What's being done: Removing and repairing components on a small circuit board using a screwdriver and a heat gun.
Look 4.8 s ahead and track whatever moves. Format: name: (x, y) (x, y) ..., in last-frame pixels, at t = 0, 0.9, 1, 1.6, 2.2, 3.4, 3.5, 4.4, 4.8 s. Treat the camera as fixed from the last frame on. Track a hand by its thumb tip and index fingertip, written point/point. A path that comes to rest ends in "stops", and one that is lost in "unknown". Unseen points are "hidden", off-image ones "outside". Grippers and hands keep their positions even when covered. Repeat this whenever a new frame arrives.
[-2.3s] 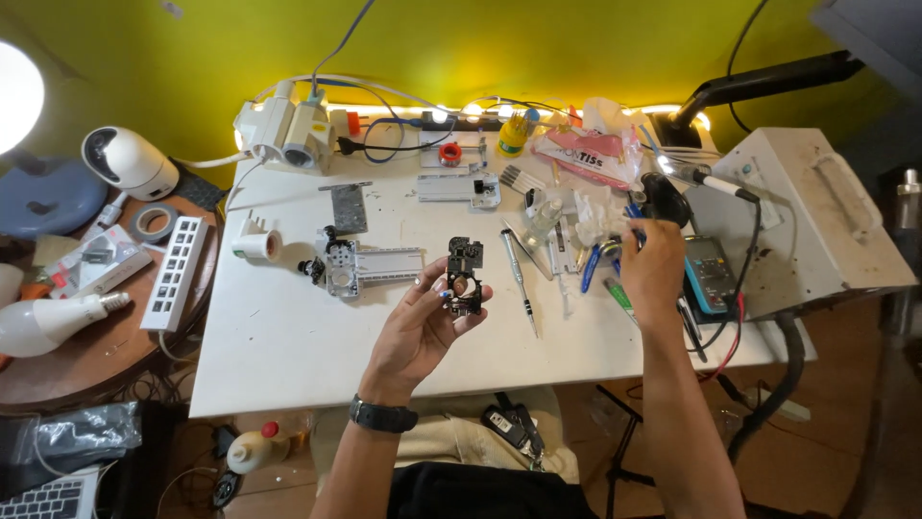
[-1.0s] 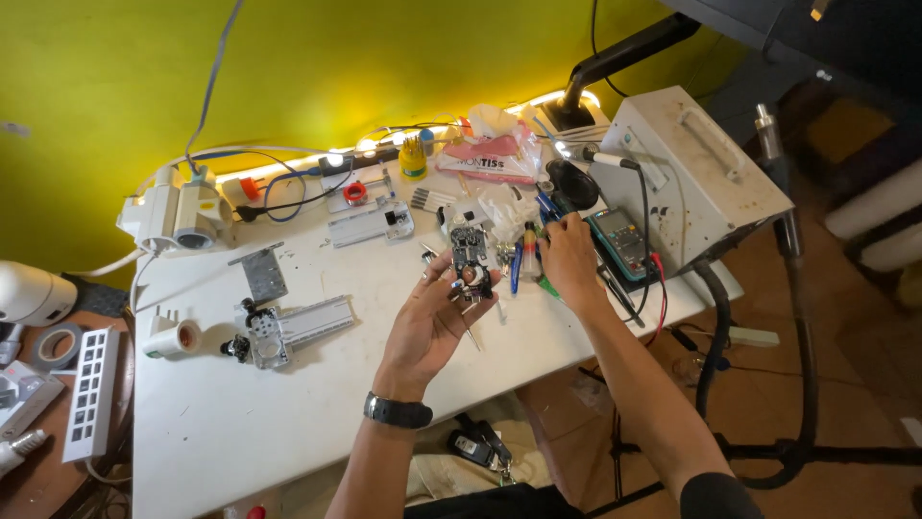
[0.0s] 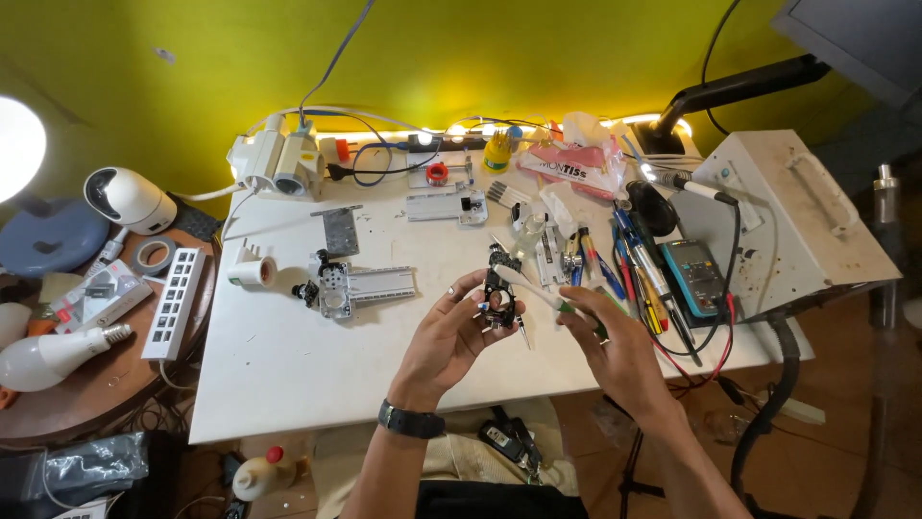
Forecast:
small black circuit board: (500, 288) (504, 287) (505, 290) (499, 291) (496, 290) (466, 248) (463, 246) (447, 241) (445, 242)
green and white toothbrush: (559, 303) (561, 307) (568, 296) (566, 298) (559, 307) (521, 333) (505, 340) (477, 338) (480, 327)
left hand: (475, 294)/(489, 271) (482, 290)/(495, 267) (485, 290)/(498, 268) (478, 290)/(492, 266) (473, 293)/(489, 269) (458, 273)/(452, 245) (457, 271)/(448, 243) (449, 267)/(438, 241) (447, 267)/(431, 240)
right hand: (558, 318)/(558, 292) (575, 313)/(562, 289) (577, 309)/(566, 288) (569, 309)/(563, 289) (561, 315)/(552, 299) (526, 360)/(523, 318) (505, 366)/(504, 321) (475, 353)/(475, 315) (474, 350)/(477, 311)

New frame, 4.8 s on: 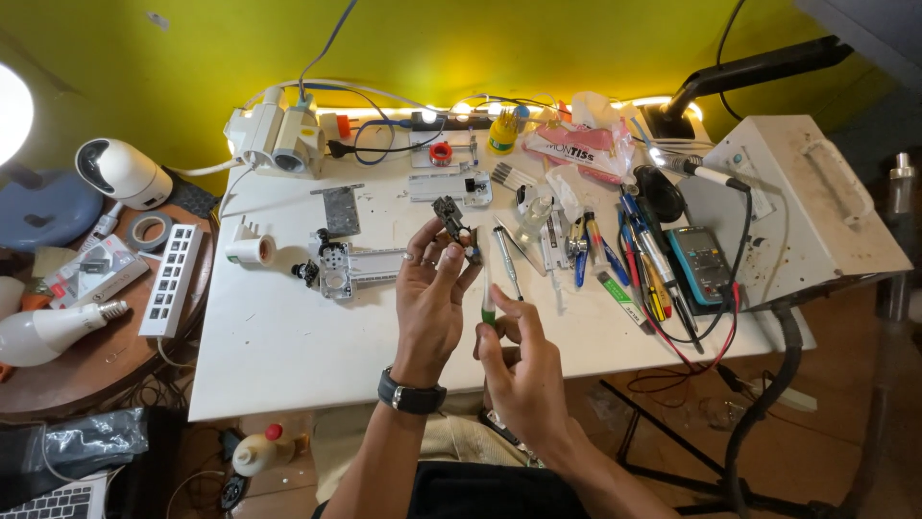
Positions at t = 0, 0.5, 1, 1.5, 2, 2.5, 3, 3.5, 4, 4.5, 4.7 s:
small black circuit board: (454, 226) (456, 227) (445, 222) (447, 226) (458, 232) (461, 230) (462, 230) (443, 225) (455, 229) (470, 237) (458, 229)
green and white toothbrush: (488, 314) (494, 324) (499, 339) (491, 338) (523, 307) (522, 313) (536, 315) (523, 325) (526, 321) (526, 309) (522, 316)
left hand: (455, 253)/(439, 224) (450, 250)/(441, 220) (432, 244)/(426, 214) (440, 250)/(431, 220) (442, 252)/(443, 224) (445, 254)/(444, 222) (443, 256)/(443, 220) (428, 255)/(425, 218) (439, 255)/(435, 219) (452, 263)/(452, 226) (440, 254)/(440, 216)
right hand: (482, 338)/(485, 298) (489, 344)/(492, 305) (500, 363)/(500, 321) (492, 359)/(489, 322) (522, 328)/(525, 284) (523, 337)/(522, 294) (538, 336)/(532, 292) (526, 347)/(515, 305) (526, 342)/(519, 301) (528, 328)/(522, 284) (524, 336)/(517, 294)

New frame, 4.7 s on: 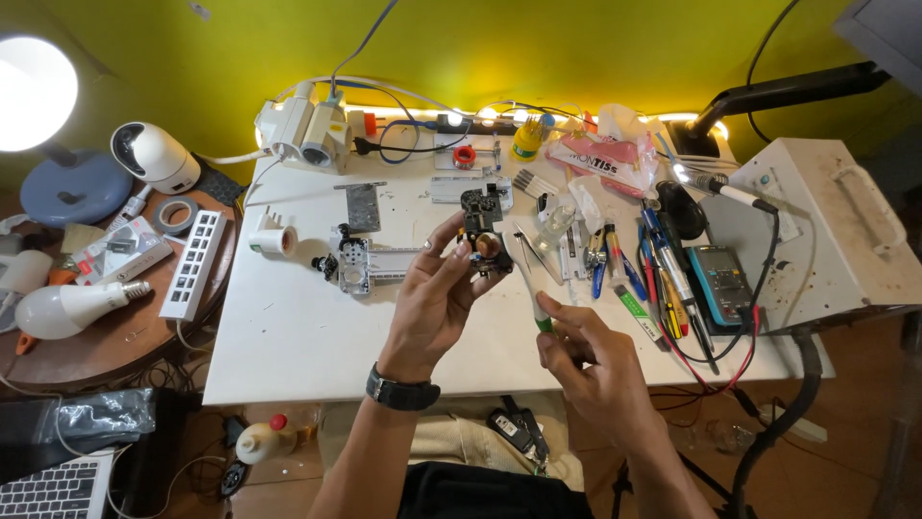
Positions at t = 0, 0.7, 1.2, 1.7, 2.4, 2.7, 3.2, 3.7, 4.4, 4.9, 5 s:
small black circuit board: (484, 231) (515, 273) (510, 270) (522, 274) (528, 278) (524, 276) (524, 274) (488, 278) (481, 296) (485, 289) (486, 288)
green and white toothbrush: (543, 321) (551, 312) (562, 315) (569, 313) (577, 303) (577, 306) (585, 303) (655, 271) (649, 279) stops
left hand: (465, 254)/(466, 216) (495, 274)/(504, 240) (489, 274)/(498, 240) (500, 276)/(513, 244) (508, 281)/(521, 250) (503, 280)/(515, 246) (499, 281)/(512, 250) (468, 287)/(471, 265) (473, 306)/(467, 292) (450, 301)/(449, 286) (451, 302)/(453, 281)
right hand: (544, 341)/(539, 299) (557, 330)/(547, 296) (568, 333)/(558, 300) (576, 327)/(560, 295) (579, 318)/(569, 287) (579, 318)/(567, 284) (591, 318)/(586, 281) (652, 280)/(657, 269) (478, 333)/(493, 269) (484, 321)/(487, 264) (484, 322)/(486, 263)

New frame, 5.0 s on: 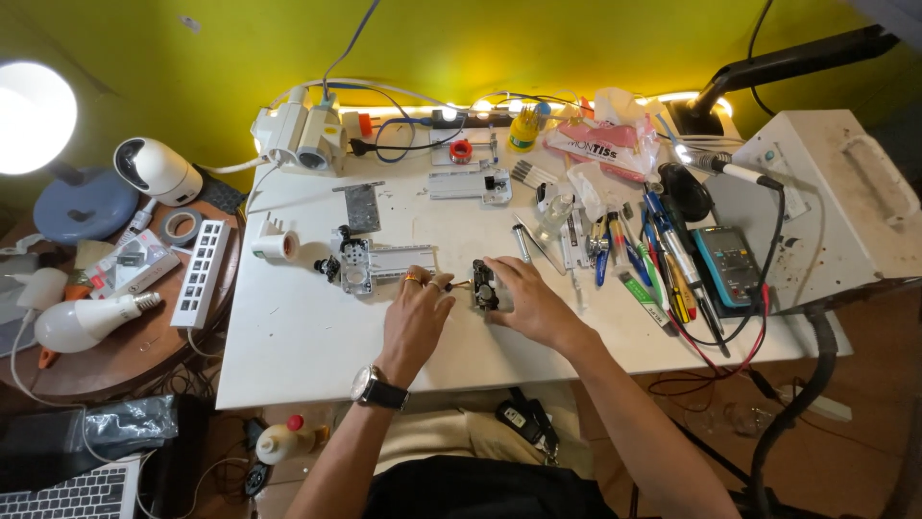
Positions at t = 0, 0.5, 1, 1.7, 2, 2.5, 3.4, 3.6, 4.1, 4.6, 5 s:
black heat gun with hose: outside outside outside outside outside outside outside outside outside outside (880, 201)
left hand: (449, 300)/(451, 278) (455, 300)/(466, 290) (461, 316)/(471, 286) (469, 326)/(467, 276) (472, 321)/(479, 277) (725, 318)/(754, 278) (830, 326)/(901, 289) (828, 326)/(894, 290) (789, 320)/(808, 305) (741, 297)/(751, 289) (445, 281)/(446, 270)
right hand: (483, 318)/(482, 258) (476, 315)/(476, 263) (525, 298)/(544, 257) (840, 320)/(842, 306) (839, 320)/(835, 311) (848, 323)/(847, 314) (823, 329)/(843, 312) (833, 329)/(841, 315) outside/(913, 313) outside outside

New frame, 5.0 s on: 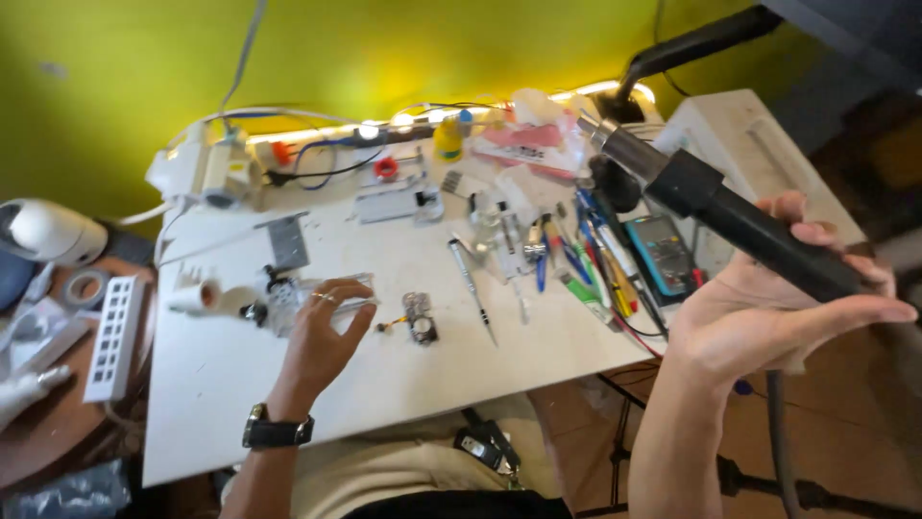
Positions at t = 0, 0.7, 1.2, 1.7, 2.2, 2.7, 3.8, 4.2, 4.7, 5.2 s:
black heat gun with hose: (728, 213) (371, 271) (373, 274) (374, 275) (369, 278) (370, 277) (374, 277) (380, 265) (392, 264) (378, 272)
left hand: (368, 308)/(370, 296) (362, 333)/(360, 316) (358, 330)/(361, 322) stops
right hand: (889, 316)/(836, 270) (385, 195)/(387, 208) (381, 202)/(381, 217) (381, 210)/(381, 222) (377, 213)/(377, 225) (379, 210)/(379, 223) (379, 211)/(377, 224) (396, 198)/(396, 210) (417, 187)/(420, 197) (387, 206)/(387, 218)

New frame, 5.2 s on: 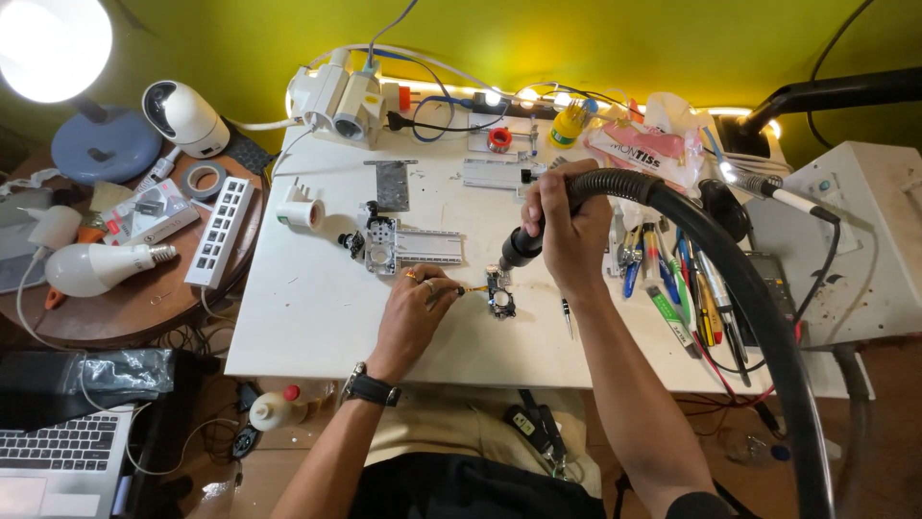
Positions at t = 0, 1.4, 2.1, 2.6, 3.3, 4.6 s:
black heat gun with hose: (529, 239) (523, 240) (528, 292) (534, 288) (546, 293) (532, 263)
right hand: (552, 173)/(544, 187) (542, 174)/(535, 187) (546, 234)/(544, 251) (566, 229)/(563, 243) (583, 236)/(580, 249) (559, 195)/(554, 210)

